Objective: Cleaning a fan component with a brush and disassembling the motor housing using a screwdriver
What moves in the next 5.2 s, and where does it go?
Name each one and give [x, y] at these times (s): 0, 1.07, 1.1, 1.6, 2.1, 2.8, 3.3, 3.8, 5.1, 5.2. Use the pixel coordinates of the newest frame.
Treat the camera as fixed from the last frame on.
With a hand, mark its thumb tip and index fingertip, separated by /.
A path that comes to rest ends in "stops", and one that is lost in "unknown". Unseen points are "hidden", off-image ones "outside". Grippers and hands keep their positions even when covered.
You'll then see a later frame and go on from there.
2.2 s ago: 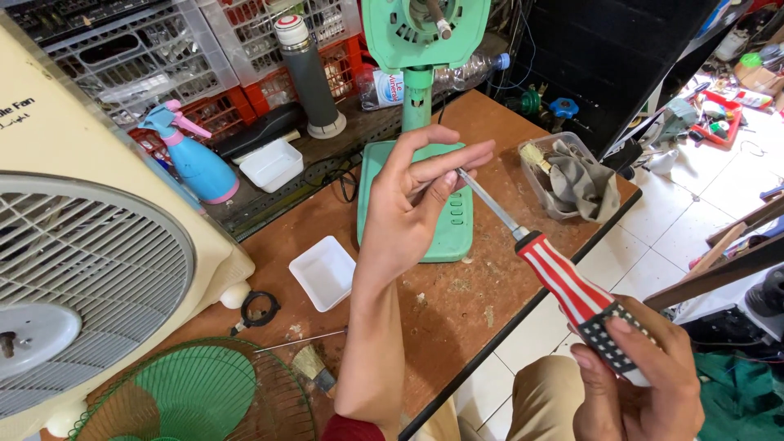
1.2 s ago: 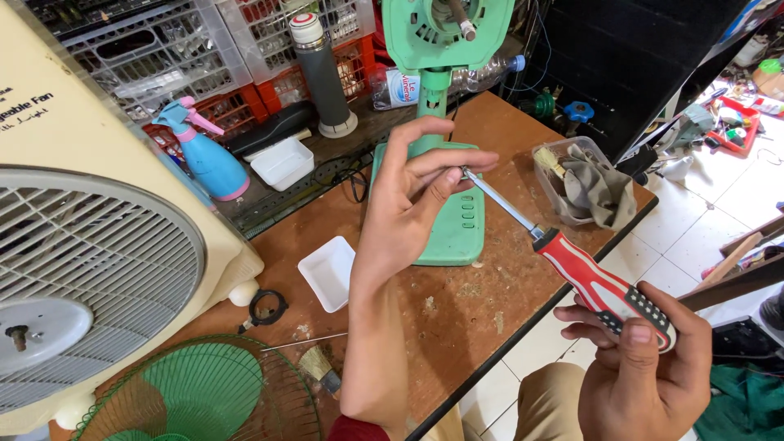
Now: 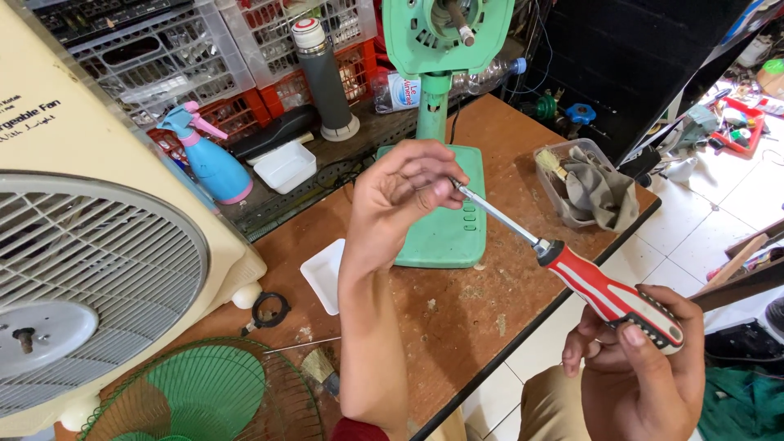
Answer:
screwdriver with stars-and-stripes handle: [581, 274] [472, 124] [471, 123] [468, 107] [462, 98] [467, 91] [465, 82] [457, 105] [457, 107] [451, 103]
small metal screw: [454, 183] [407, 18] [406, 16] outside outside outside outside hidden hidden hidden
left hand: [446, 186]/[450, 157] [427, 145]/[428, 94] [430, 146]/[428, 94] [435, 149]/[434, 94] [433, 149]/[440, 94] [439, 155]/[447, 83] [443, 152]/[456, 97] [436, 158]/[444, 142] [453, 83]/[466, 74] [440, 87]/[457, 74]
right hand: [630, 330]/[643, 294] [470, 193]/[537, 159] [471, 192]/[537, 158] [464, 176]/[532, 142] [453, 163]/[523, 131] [448, 150]/[518, 108] [465, 146]/[498, 95] [448, 158]/[467, 120] [446, 160]/[459, 132] [438, 155]/[456, 131]

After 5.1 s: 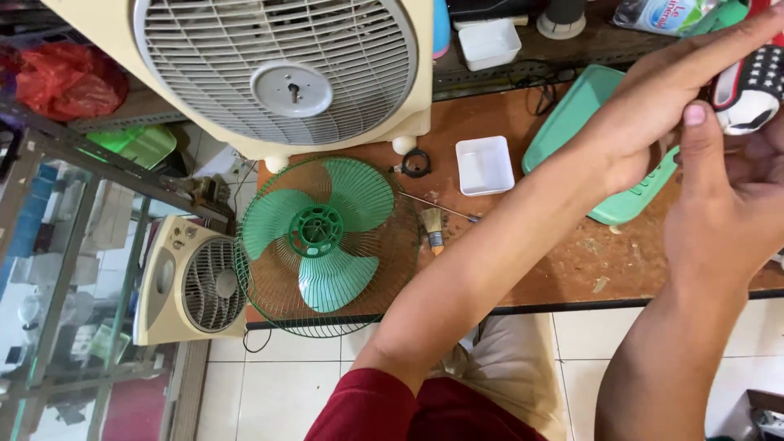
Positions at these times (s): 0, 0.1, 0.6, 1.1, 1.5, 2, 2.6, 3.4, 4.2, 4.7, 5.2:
screwdriver with stars-and-stripes handle: [757, 55] [753, 47] [748, 36] [758, 37] outside outside outside outside outside outside outside
left hand: [774, 26]/outside [753, 25]/[783, 16] [739, 36]/[767, 9] [747, 25]/[778, 8] outside outside outside outside outside outside outside
right hand: [702, 104]/[740, 81] [696, 96]/[737, 79] [663, 104]/[762, 66] [669, 94]/[778, 63] [719, 86]/outside [713, 89]/outside [711, 94]/outside [763, 103]/outside [746, 104]/outside [740, 116]/outside [723, 114]/outside

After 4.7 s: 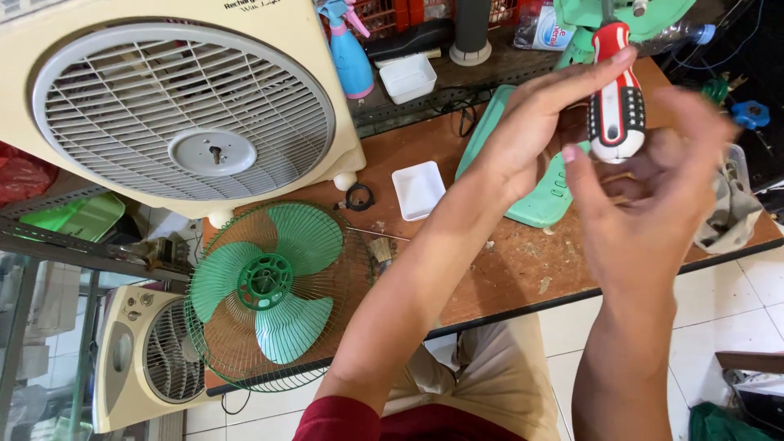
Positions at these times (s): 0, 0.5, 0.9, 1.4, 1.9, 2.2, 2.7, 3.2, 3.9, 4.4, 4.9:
screwdriver with stars-and-stripes handle: [615, 66] [600, 64] [617, 54] [607, 58] [613, 52] [595, 59] [584, 61] [586, 65] [595, 59] [600, 52] [595, 61]
left hand: [627, 63]/[623, 73] [617, 67]/[620, 66] [618, 61]/[640, 54] [615, 69]/[634, 63] [606, 71]/[632, 67] [608, 64]/[629, 75] [603, 56]/[621, 49] [617, 68]/[625, 66] [601, 53]/[641, 58] [605, 57]/[617, 58] [603, 56]/[621, 71]
right hand: [577, 137]/[644, 105] [565, 136]/[638, 114] [608, 120]/[659, 124] [593, 122]/[599, 150] [605, 116]/[615, 143] [565, 138]/[618, 124] [542, 145]/[611, 116] [541, 155]/[616, 110] [552, 139]/[615, 125] [555, 139]/[620, 112] [547, 144]/[627, 112]

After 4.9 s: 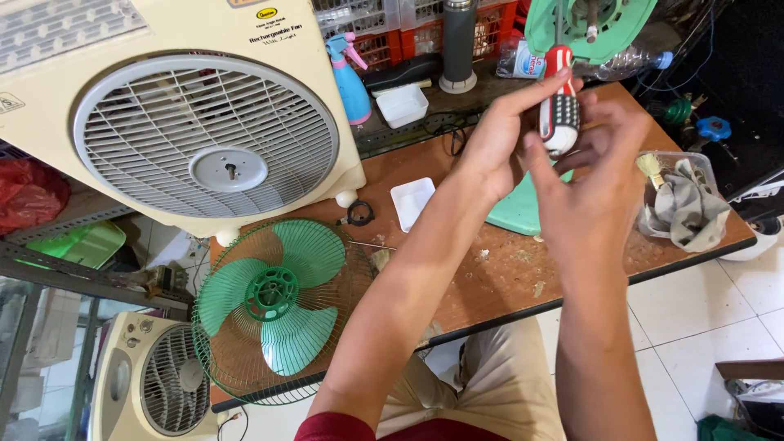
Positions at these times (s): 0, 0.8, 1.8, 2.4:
screwdriver with stars-and-stripes handle: [559, 76] [563, 73] [568, 83] [466, 259]
left hand: [565, 72]/[582, 85] [560, 76]/[574, 100] [580, 89]/[582, 127] [434, 284]/[428, 269]
right hand: [525, 144]/[586, 114] [538, 117]/[575, 124] [550, 126]/[583, 134] [443, 284]/[458, 271]

